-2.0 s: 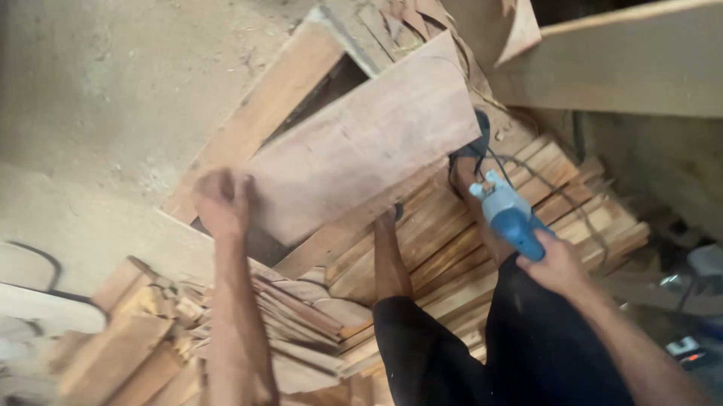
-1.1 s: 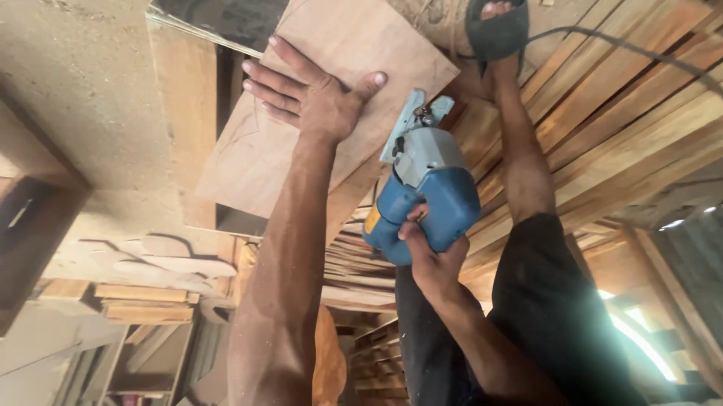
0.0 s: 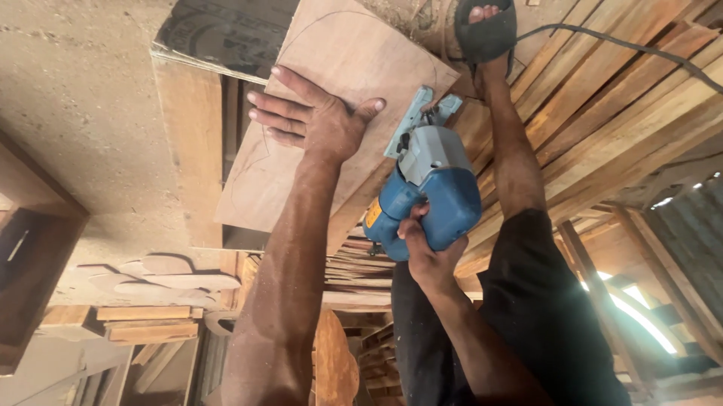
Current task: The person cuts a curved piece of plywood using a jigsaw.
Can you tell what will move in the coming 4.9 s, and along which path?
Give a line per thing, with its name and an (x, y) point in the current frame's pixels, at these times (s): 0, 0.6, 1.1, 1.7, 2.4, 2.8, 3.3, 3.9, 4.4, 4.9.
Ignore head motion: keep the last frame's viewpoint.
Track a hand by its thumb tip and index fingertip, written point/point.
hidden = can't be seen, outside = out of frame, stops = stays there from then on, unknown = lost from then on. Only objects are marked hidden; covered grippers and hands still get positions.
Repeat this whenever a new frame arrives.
blue and grey jigsaw: (427, 184) (430, 178) (444, 163) (450, 131) (439, 97) (426, 83) (410, 80) (396, 75) (380, 74) (362, 77)
long plywood sheet with drawn curves: (328, 113) (327, 115) (325, 117) (318, 116) (315, 118) (311, 123) (312, 133) (312, 141) (311, 144) (310, 147)
left hand: (380, 101)/(270, 75) (380, 98)/(269, 72) (380, 98)/(269, 74) (377, 106)/(266, 80) (378, 109)/(266, 89) (375, 107)/(263, 92) (366, 107)/(264, 97) (362, 110)/(263, 98) stops
right hand: (410, 223)/(418, 212) (414, 219)/(422, 208) (431, 212)/(438, 199) (446, 191)/(452, 166) (459, 170)/(461, 150) (462, 153)/(460, 127) (457, 148)/(448, 123) (455, 139)/(453, 119) (446, 137)/(436, 119) (424, 139)/(416, 122)

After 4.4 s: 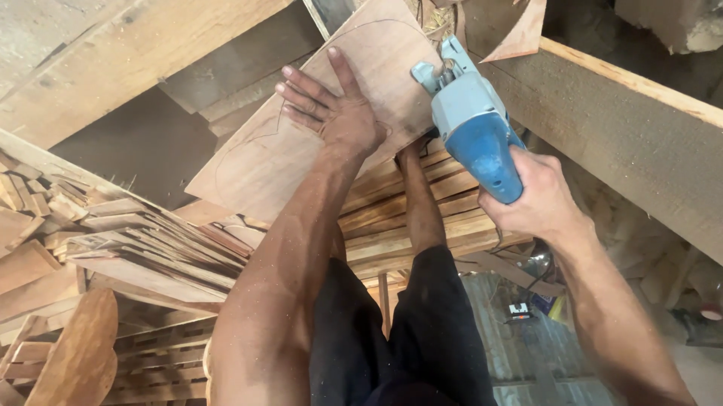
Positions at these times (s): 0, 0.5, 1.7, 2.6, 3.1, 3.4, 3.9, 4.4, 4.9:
blue and grey jigsaw: (472, 121) (464, 114) (450, 91) (433, 81) (429, 77) (437, 70) (433, 127) (421, 224) (417, 213)
long plywood sheet with drawn curves: (325, 118) (321, 119) (316, 122) (313, 134) (301, 145) (300, 144) (277, 161) (253, 125) (305, 96)
left hand: (376, 119)/(324, 52) (380, 118)/(323, 51) (380, 120)/(324, 54) (370, 112)/(329, 60) (362, 118)/(328, 62) (359, 120)/(327, 63) (295, 172)/(216, 173) (255, 158)/(213, 159) (274, 109)/(273, 121)
right hand: (489, 187)/(495, 174) (481, 181)/(487, 169) (476, 166)/(484, 150) (471, 166)/(477, 137) (480, 152)/(475, 118) (495, 143)/(496, 114) (461, 191)/(458, 165) (418, 255)/(422, 241) (403, 244)/(406, 238)

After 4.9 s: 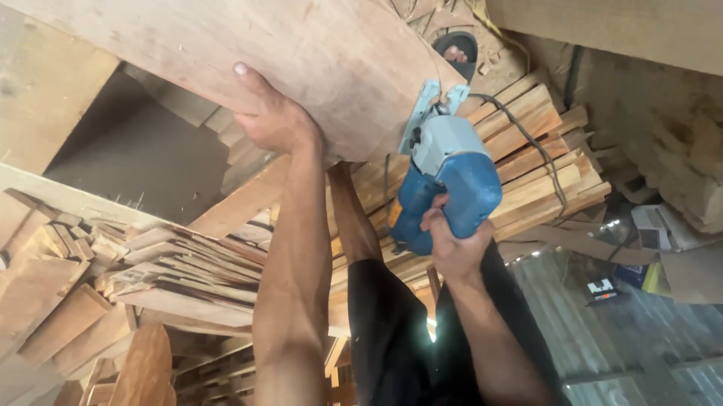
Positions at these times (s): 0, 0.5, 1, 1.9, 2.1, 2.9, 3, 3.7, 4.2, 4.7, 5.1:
blue and grey jigsaw: (448, 167) (461, 147) (447, 164) (460, 155) (460, 150) (456, 128) (455, 124) (445, 89) (457, 132) (459, 123) (457, 116)
long plywood sheet with drawn curves: (282, 51) (282, 58) (302, 47) (302, 56) (305, 58) (297, 49) (296, 49) (291, 41) (319, 24) (330, 27) (334, 27)
left hand: (244, 67)/(255, 95) (243, 71)/(253, 95) (236, 48)/(250, 74) (244, 53)/(255, 76) (246, 54)/(253, 81) (243, 52)/(248, 75) (244, 53)/(249, 75) (242, 51)/(246, 74) (262, 22)/(244, 48) (272, 12)/(254, 39) (275, 12)/(254, 38)
right hand: (437, 211)/(440, 203) (458, 201)/(461, 190) (442, 216)/(445, 204) (454, 206)/(457, 194) (456, 204)/(458, 193) (461, 187)/(463, 176) (461, 185)/(463, 173) (461, 169)/(466, 155) (449, 191)/(453, 180) (457, 187)/(460, 174) (459, 184)/(463, 171)

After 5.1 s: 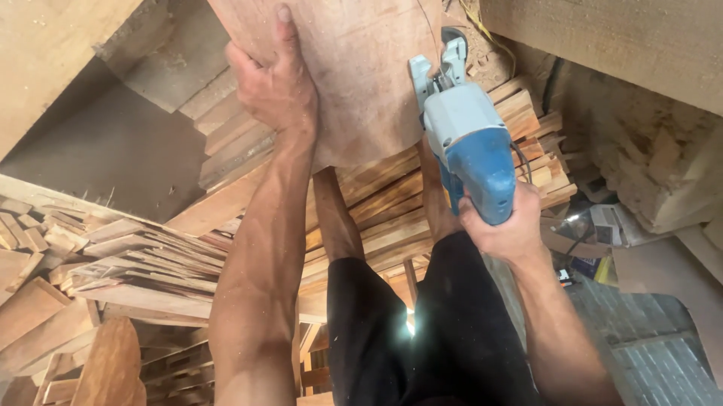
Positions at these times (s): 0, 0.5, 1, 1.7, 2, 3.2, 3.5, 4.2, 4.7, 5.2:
blue and grey jigsaw: (468, 135) (468, 128) (464, 119) (455, 88) (450, 73) (435, 41) (426, 61) (398, 35) (412, 0) outside
long plywood sheet with drawn curves: (345, 32) (348, 27) (343, 17) (331, 2) outside outside outside outside outside outside
right hand: (466, 203)/(470, 190) (464, 194)/(468, 180) (465, 189)/(468, 175) (463, 166)/(470, 153) (463, 158)/(467, 134) (458, 138)/(459, 114) (424, 141)/(428, 130) (383, 109)/(390, 84) (401, 85)/(410, 51) (422, 48)/(432, 15)

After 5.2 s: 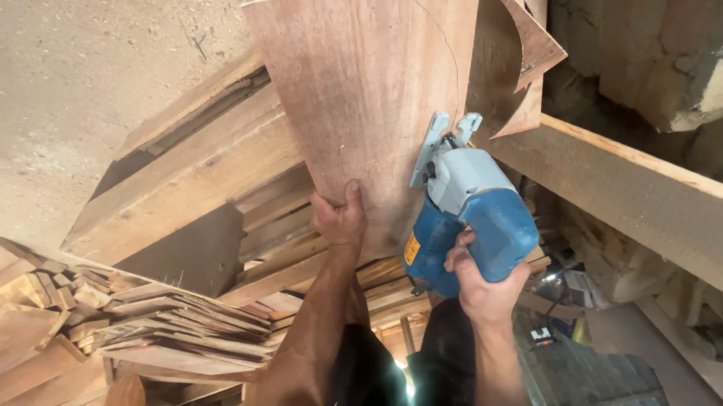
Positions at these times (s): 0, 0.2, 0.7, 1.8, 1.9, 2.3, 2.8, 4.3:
blue and grey jigsaw: (470, 203) (473, 197) (485, 182) (492, 139) (494, 135) (492, 118) (485, 98) (465, 59)
right hand: (461, 249)/(467, 236) (465, 244)/(472, 229) (480, 228)/(483, 219) (499, 202)/(503, 184) (501, 198)/(505, 178) (504, 184)/(509, 161) (506, 166)/(511, 141) (507, 143)/(508, 115)

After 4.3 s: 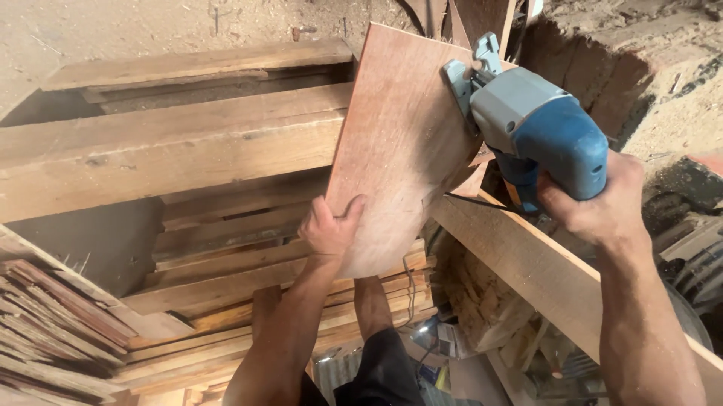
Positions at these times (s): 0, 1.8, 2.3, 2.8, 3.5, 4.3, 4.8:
blue and grey jigsaw: (531, 124) hidden hidden hidden (442, 311) (448, 285) (448, 280)
second marked plywood sheet: hidden outside outside outside (313, 184) (357, 195) (356, 198)
left hand: (365, 197)/(327, 199) outside outside outside (192, 268)/(173, 255) (405, 226)/(403, 167) (406, 225)/(403, 163)

